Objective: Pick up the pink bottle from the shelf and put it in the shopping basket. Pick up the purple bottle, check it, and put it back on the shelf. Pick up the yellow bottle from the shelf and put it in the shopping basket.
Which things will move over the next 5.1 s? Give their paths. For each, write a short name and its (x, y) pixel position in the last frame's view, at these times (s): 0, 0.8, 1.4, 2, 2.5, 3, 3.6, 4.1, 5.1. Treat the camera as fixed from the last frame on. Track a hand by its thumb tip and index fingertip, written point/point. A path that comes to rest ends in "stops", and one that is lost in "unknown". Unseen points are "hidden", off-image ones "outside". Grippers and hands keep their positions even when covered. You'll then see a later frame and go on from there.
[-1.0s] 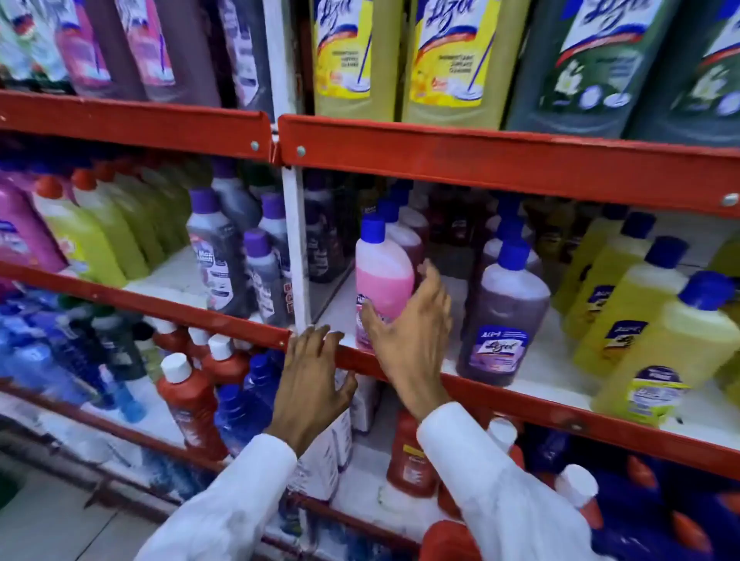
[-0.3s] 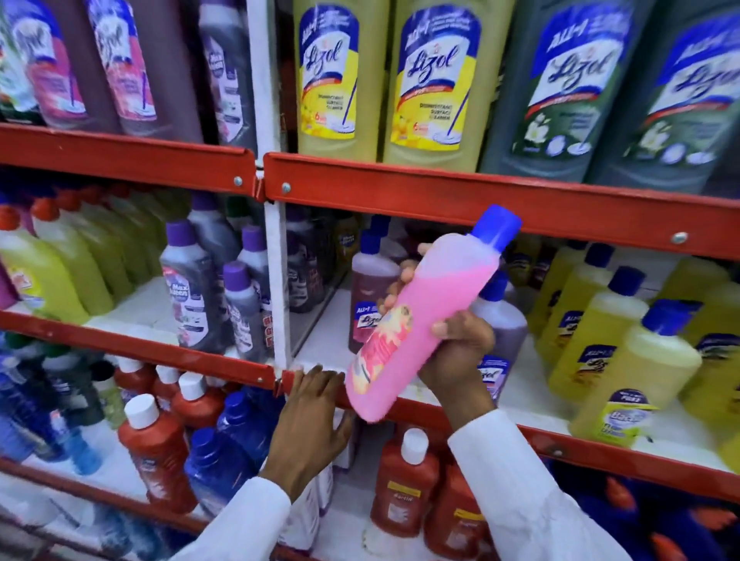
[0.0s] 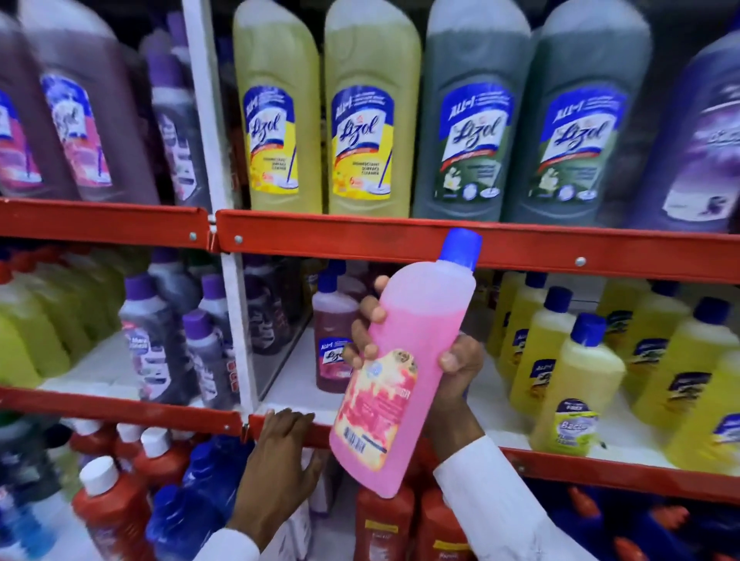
pink bottle with blue cap: (405, 359) (479, 483) outside outside stops
purple Lizol bottle: (444, 371) (444, 371) (444, 371) (444, 371) (444, 371) (444, 368) (509, 406) (470, 363) (449, 374)
left hand: (324, 453)/(316, 425) outside/(461, 507) outside outside (405, 465)/(388, 421) (395, 466)/(387, 437) (397, 467)/(388, 440) (395, 467)/(389, 436) (465, 482)/(460, 448)
right hand: (426, 356)/(369, 290) (467, 502)/(493, 430) outside outside (466, 433)/(480, 392) (412, 362)/(467, 339) (556, 404)/(482, 332) (435, 347)/(501, 325) (557, 419)/(596, 406)

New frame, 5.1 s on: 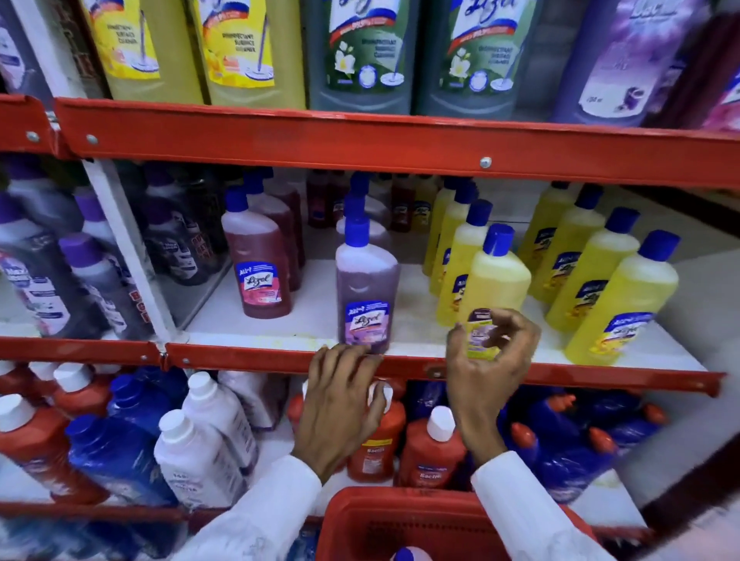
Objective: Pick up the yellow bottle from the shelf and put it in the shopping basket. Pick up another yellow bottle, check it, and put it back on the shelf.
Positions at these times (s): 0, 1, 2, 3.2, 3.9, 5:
yellow Bactin bottle: (493, 295) (568, 283) (514, 552) outside hidden hidden
yellow Lizol bottle: (623, 303) (623, 303) (623, 303) (623, 303) (708, 303) (622, 301)
left hand: (379, 388)/(376, 360) (426, 392)/(427, 354) outside/(497, 555) (530, 370)/(527, 341) (513, 371)/(506, 366) (514, 371)/(507, 369)
right hand: (461, 326)/(496, 311) (506, 291)/(571, 246) outside/(511, 531) (621, 341)/(665, 320) (739, 313)/(664, 257) (588, 299)/(652, 283)

